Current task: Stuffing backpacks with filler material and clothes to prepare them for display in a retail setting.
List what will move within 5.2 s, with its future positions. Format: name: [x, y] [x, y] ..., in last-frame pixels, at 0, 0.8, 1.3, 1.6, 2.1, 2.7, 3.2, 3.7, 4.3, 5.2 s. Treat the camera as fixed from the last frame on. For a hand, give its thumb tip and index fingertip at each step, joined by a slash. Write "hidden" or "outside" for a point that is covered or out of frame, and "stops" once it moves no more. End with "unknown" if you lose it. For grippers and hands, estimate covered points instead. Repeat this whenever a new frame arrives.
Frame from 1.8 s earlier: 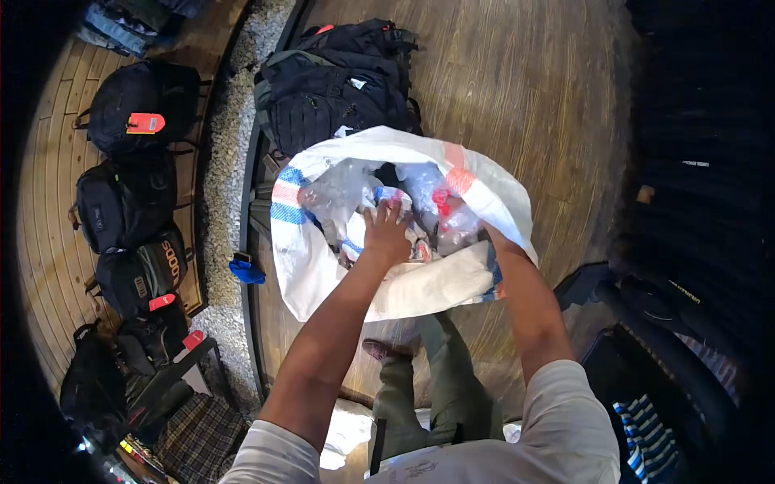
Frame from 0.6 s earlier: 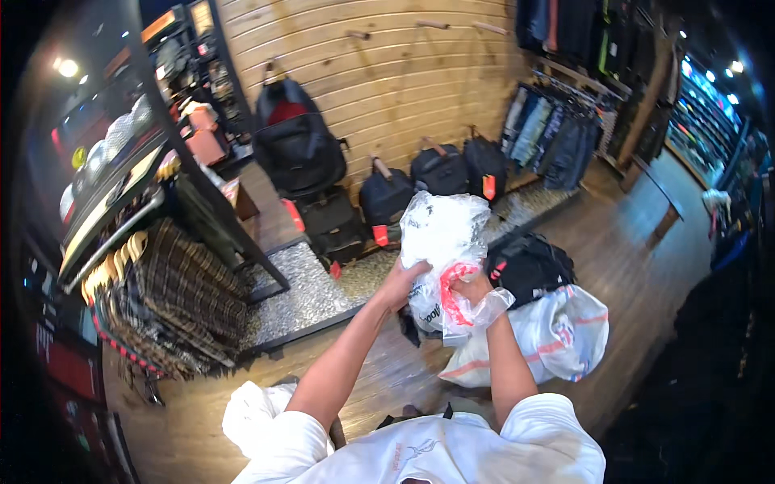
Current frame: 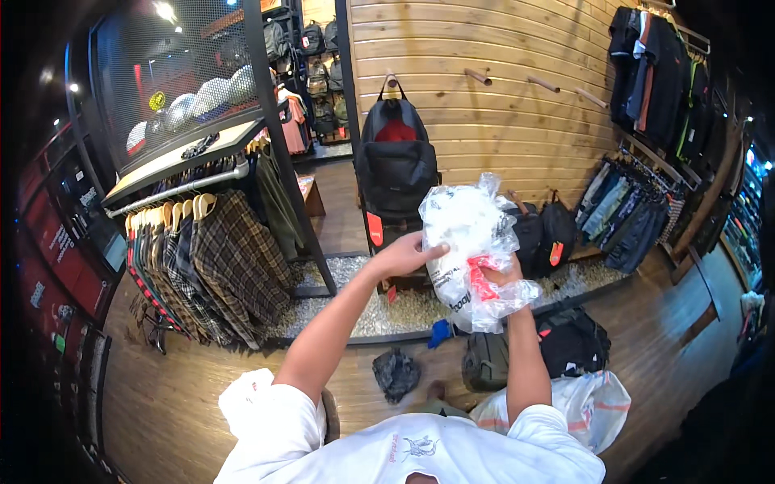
bundle of crumpled plastic filler: [472, 252] [370, 99] [389, 155] [403, 156] [397, 154] [398, 170] [395, 171] [407, 134] [414, 135] [391, 130]
black backpack with red lining: [395, 160] [395, 180] [405, 176] [409, 176] [394, 171] [395, 177] [398, 177] [393, 160] [394, 153] [379, 155]
left hand: [444, 247]/[439, 239] [379, 172]/[378, 167] [369, 170]/[366, 168] [372, 150]/[371, 146] [383, 154]/[378, 146] [387, 164]/[385, 170] [380, 172]/[377, 158] [389, 129]/[384, 128] [396, 128]/[395, 128] [371, 117]/[367, 118]
right hand: [476, 269]/[489, 243] [393, 131]/[399, 107] [419, 167]/[401, 152] [415, 169]/[413, 168] [402, 167]/[400, 161] [405, 162]/[414, 155] [403, 187]/[410, 158] [422, 148]/[420, 151] [402, 142]/[402, 149] [408, 166]/[405, 168]

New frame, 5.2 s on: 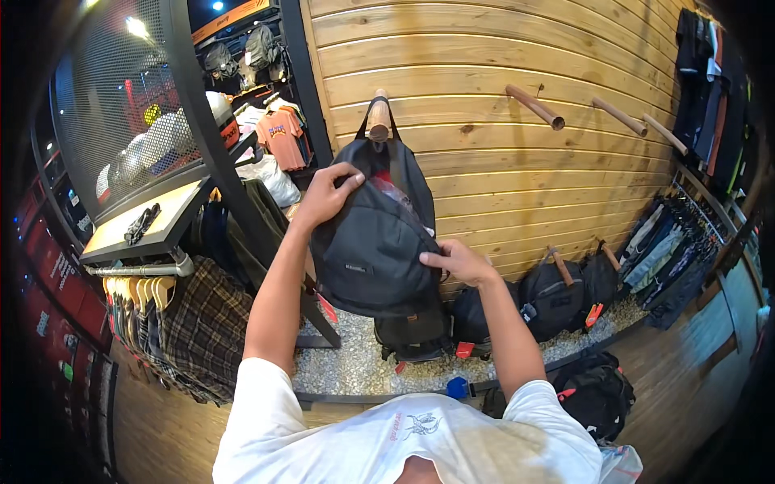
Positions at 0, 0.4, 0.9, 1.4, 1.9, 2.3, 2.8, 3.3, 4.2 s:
bundle of crumpled plastic filler: [392, 194] [404, 204] [409, 209] [414, 214] [404, 205] [401, 204] [392, 200] hidden hidden
black backpack with red lining: [375, 230] [391, 235] [392, 236] [392, 242] [397, 239] [393, 239] [403, 243] [411, 241] [401, 243]
left hand: [357, 176]/[354, 175] [383, 216]/[372, 213] [419, 220]/[413, 212] [406, 223]/[406, 212] [459, 246]/[453, 237] [453, 240]/[447, 237] [441, 222]/[433, 221] [414, 185]/[402, 189] [402, 187]/[406, 165]
right hand: [420, 256]/[416, 249] [417, 261]/[434, 235] [447, 253]/[453, 245] [457, 235]/[457, 244] [466, 234]/[463, 242] [459, 253]/[462, 232] [458, 251]/[461, 243] [467, 239]/[470, 224] [435, 196]/[432, 186]

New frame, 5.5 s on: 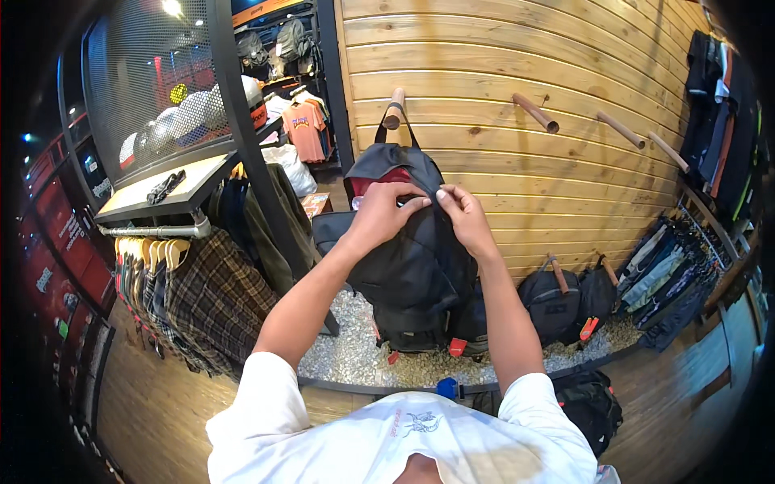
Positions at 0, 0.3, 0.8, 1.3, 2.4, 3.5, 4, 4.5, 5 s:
black backpack with red lining: [402, 236] [407, 236] [421, 234] [387, 229] [402, 237] [402, 251] [404, 259] stops
left hand: [429, 202]/[423, 196] [426, 191]/[419, 188] [371, 163]/[360, 166] [370, 182]/[361, 186] [364, 179]/[372, 175] [356, 256]/[357, 248] [350, 254]/[359, 251] [355, 237]/[352, 227] [385, 202]/[388, 199]
right hand: [437, 195]/[432, 192] [434, 208]/[436, 195] [475, 184]/[473, 176] [404, 190]/[397, 176] [391, 172]/[394, 171] [402, 180]/[408, 184] [412, 177]/[416, 183] [396, 183]/[403, 185] [407, 202]/[404, 187]

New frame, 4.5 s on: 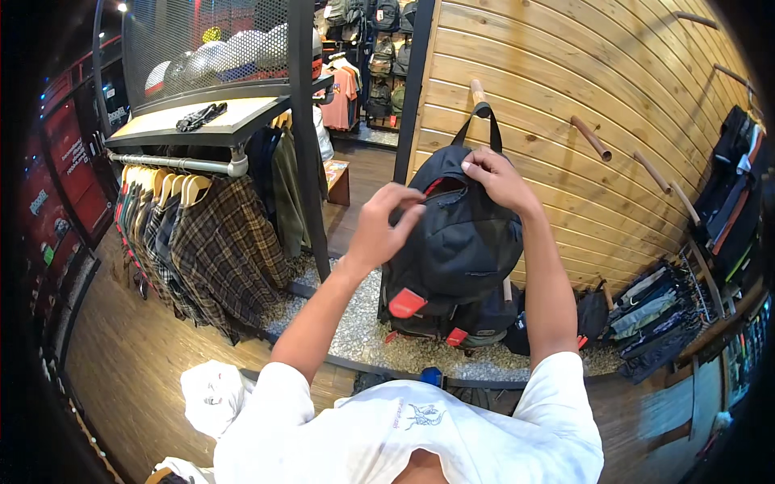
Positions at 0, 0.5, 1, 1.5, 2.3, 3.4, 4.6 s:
black backpack with red lining: [453, 236] [458, 240] [447, 233] [447, 266] [468, 239] [449, 196] [456, 206]
left hand: [421, 208]/[419, 197] [459, 182]/[460, 180] [436, 154]/[435, 154] [370, 241]/[373, 247] [431, 191]/[433, 183] [415, 196]/[408, 191] [407, 204]/[402, 204]
right hand: [465, 167]/[467, 170] [475, 187]/[474, 173] [471, 183]/[472, 176] [490, 202]/[490, 198] [509, 191]/[512, 189] [490, 210]/[497, 214] [480, 226]/[491, 219]

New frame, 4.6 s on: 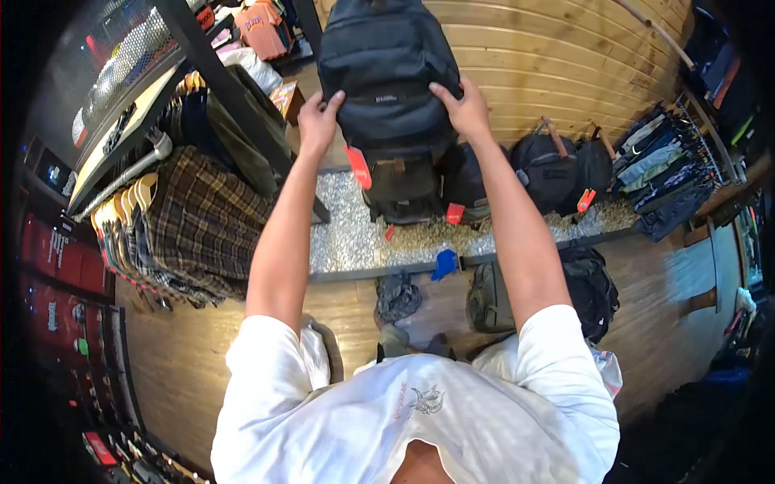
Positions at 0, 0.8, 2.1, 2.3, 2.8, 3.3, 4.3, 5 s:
black backpack with red lining: [387, 75] [386, 115] [386, 115] [386, 115] [378, 75] [378, 71] [383, 89] [377, 87]
wooden cleaning brush: [463, 261] [463, 261] [489, 310] [513, 309] [481, 212] [463, 200] [456, 131] [433, 134]
left hand: [337, 95]/[334, 97] [358, 204]/[359, 190] [414, 291]/[418, 289] [404, 255]/[409, 252] [363, 144]/[361, 151] [360, 141]/[372, 124] [374, 82]/[374, 76] [356, 91]/[357, 87]
right hand: [425, 88]/[439, 78] [473, 205]/[475, 199] [492, 308]/[496, 305] [525, 309]/[522, 304] [477, 219]/[477, 207] [452, 220]/[464, 201] [469, 149]/[461, 126] [457, 152]/[452, 131]

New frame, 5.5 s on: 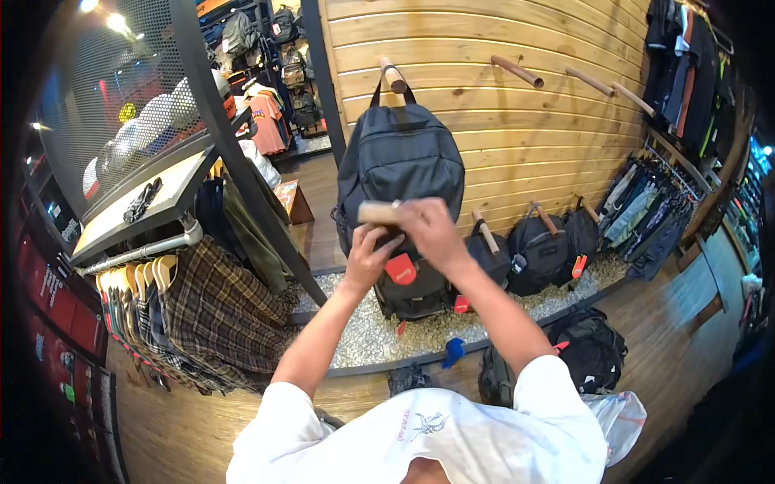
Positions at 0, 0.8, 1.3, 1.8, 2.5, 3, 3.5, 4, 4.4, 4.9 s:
black backpack with red lining: [402, 179] [411, 176] [408, 178] [406, 182] [411, 191] [422, 196] [433, 204] [427, 207] [416, 208] [457, 197]
wooden cleaning brush: [383, 214] [487, 133] [463, 130] [466, 131] [473, 153] [424, 128] [409, 126] [401, 132] [399, 137] [403, 201]
left hand: [390, 250]/[402, 237] [399, 247]/[401, 234] [375, 149]/[366, 135] [363, 150]/[353, 145] [367, 166]/[360, 166] [393, 134]/[387, 125] [394, 133]/[402, 137] [392, 134]/[401, 138] [376, 215]/[366, 190] [395, 258]/[389, 233]
right hand: [422, 218]/[421, 203] [480, 146]/[490, 134] [450, 140]/[456, 139] [453, 145]/[466, 139] [464, 165]/[480, 151] [433, 143]/[441, 126] [425, 139]/[431, 116] [415, 143]/[423, 123] [408, 156]/[414, 127] [414, 224]/[408, 202]

